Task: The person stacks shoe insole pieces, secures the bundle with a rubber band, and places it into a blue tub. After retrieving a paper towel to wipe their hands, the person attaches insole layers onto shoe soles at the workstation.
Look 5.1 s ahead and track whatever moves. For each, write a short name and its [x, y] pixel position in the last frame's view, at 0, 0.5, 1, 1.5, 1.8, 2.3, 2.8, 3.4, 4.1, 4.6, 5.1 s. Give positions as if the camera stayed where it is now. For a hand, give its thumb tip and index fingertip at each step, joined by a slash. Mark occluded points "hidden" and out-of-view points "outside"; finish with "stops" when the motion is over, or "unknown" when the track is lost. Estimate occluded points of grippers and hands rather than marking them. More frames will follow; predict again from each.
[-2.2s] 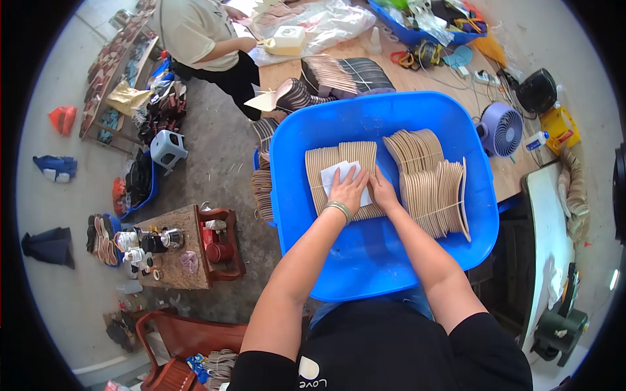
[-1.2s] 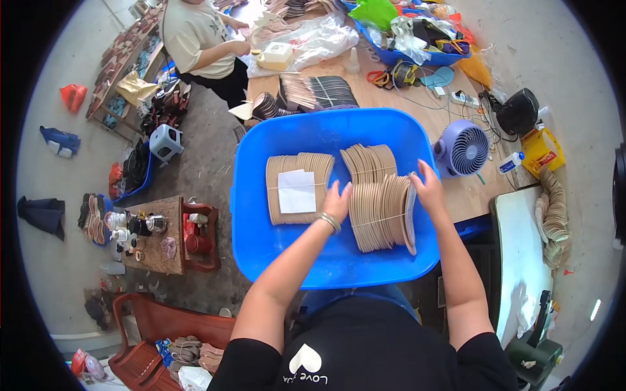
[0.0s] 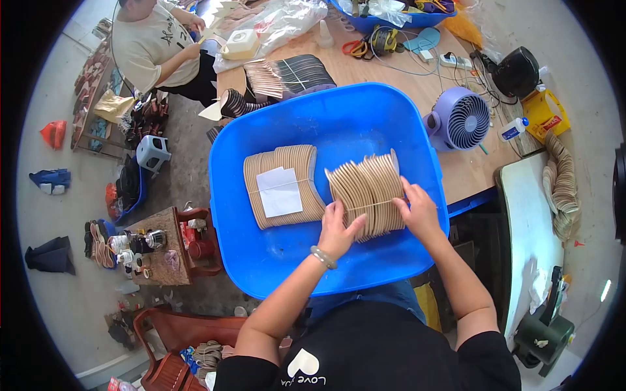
large tied bundle of tan insoles: [368, 197] [364, 194] [352, 163] stops
left hand: [360, 219]/[338, 196] [361, 202]/[338, 189] [354, 216]/[326, 194] unknown
right hand: [393, 205]/[403, 179] [379, 202]/[390, 177] [384, 179]/[399, 161] [310, 261]/[304, 242] [269, 307]/[257, 293] [193, 321]/[185, 314] [147, 304]/[143, 300] [137, 335]/[137, 333] [119, 372]/[119, 373] [123, 380]/[120, 382] [130, 378]/[130, 376]

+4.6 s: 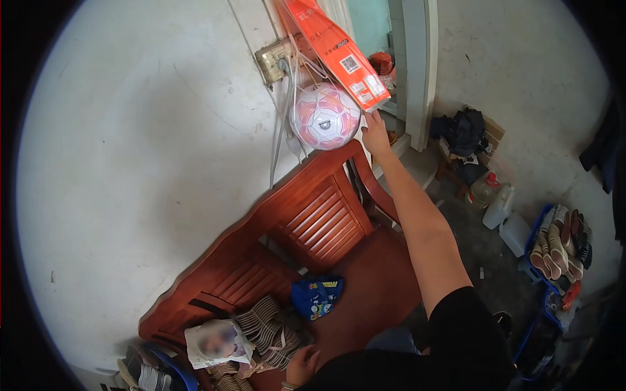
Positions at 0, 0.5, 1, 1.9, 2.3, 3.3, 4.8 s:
white paper tissue: [373, 113] [373, 152] [375, 117] outside outside hidden hidden
right hand: [363, 128]/[363, 110] [365, 148]/[374, 142] [376, 123]/[377, 123] outside outside unknown

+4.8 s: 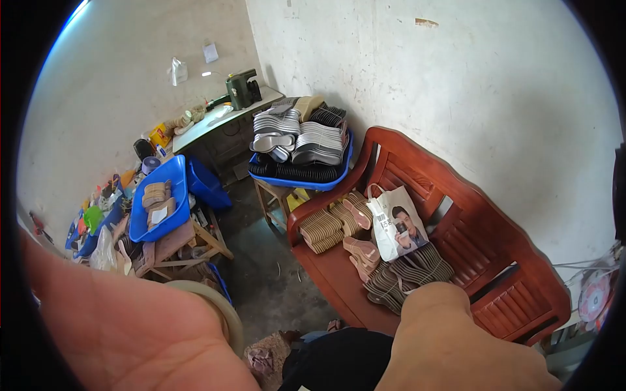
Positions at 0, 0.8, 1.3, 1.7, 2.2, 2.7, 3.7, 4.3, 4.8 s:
right hand: [443, 389]/[428, 383] outside/[448, 390] [475, 380]/[460, 376] [528, 358]/[518, 355] [467, 295]/[434, 279] [573, 305]/[581, 303] [553, 355]/[550, 355] unknown

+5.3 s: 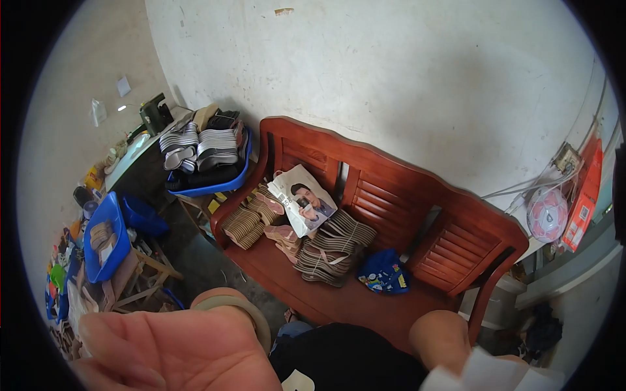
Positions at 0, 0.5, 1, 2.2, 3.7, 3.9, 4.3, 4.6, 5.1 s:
white paper tissue: [489, 374] outside [515, 388] hidden [93, 206] [105, 206] [102, 215] [100, 217] [96, 207]
right hand: outside outside outside [342, 387]/outside [111, 208]/[109, 211] [122, 211]/[115, 211] [111, 217]/[105, 214] [108, 221]/[98, 223] [103, 211]/[101, 213]

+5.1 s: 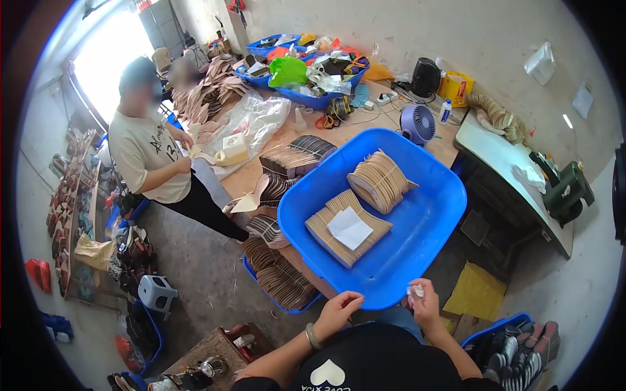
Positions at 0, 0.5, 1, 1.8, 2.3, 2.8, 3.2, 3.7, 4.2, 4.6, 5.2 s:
white paper tissue: [416, 291] [413, 247] [441, 234] [486, 169] [469, 135] [456, 108] stops
small stack of tan insoles: hidden hidden hidden [504, 123] [504, 123] [504, 123] [504, 123] [506, 122] [505, 130] [506, 140] [500, 159]
rubber band: hidden hidden hidden hidden hidden hidden [512, 109] [512, 111] [512, 124] [511, 135] [513, 136]
left hand: [360, 301]/[363, 299] [392, 273]/[387, 271] [418, 254]/[413, 248] [493, 162]/[492, 164] [474, 132]/[474, 133] [460, 105]/[453, 103] [496, 96]/[488, 90] [499, 104]/[491, 99] [515, 128]/[510, 117] [511, 141]/[507, 131] [510, 156]/[500, 142]
right hand: [413, 291]/[409, 284] [420, 243]/[413, 235] [451, 234]/[446, 220] [523, 186]/[520, 182] [528, 183]/[525, 181] [517, 155]/[516, 153] [517, 120]/[515, 124] [512, 118]/[513, 119] [507, 134]/[508, 132] [512, 147]/[510, 141] [513, 165]/[507, 149]

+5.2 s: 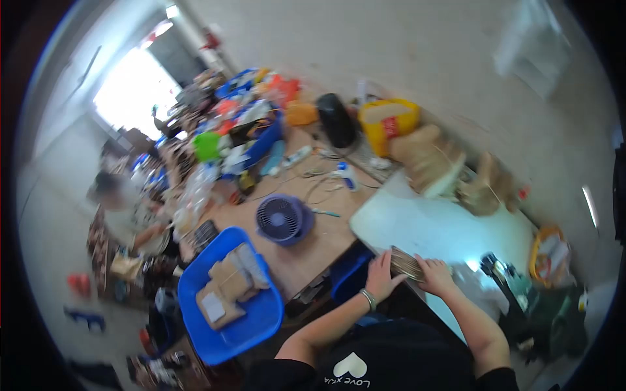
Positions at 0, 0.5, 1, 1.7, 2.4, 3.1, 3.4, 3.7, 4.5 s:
small stack of tan insoles: [407, 265] [367, 270] [362, 245] [442, 271] [450, 266] [449, 277] [459, 268] stops
rubber band: [411, 250] [362, 282] [388, 316] [477, 315] hidden hidden hidden hidden hidden
single insole with printed white face: hidden [359, 276] [346, 252] [445, 273] [450, 264] [460, 273] [428, 250] [462, 260] [499, 260]
left hand: [406, 276]/[391, 251] [349, 267]/[368, 262] [329, 237]/[358, 228] [444, 265]/[448, 265] [445, 277]/[443, 275] [409, 262]/[412, 262] [428, 257]/[436, 260] [457, 268]/[462, 270] [500, 261]/[498, 256]
right hand: [420, 284]/[420, 255] [376, 297]/[375, 275] [403, 328]/[404, 328] [483, 312]/[484, 311] [438, 293]/[451, 278] [451, 290]/[461, 276] [433, 276]/[440, 261] [468, 273]/[471, 265] [497, 276]/[511, 269]

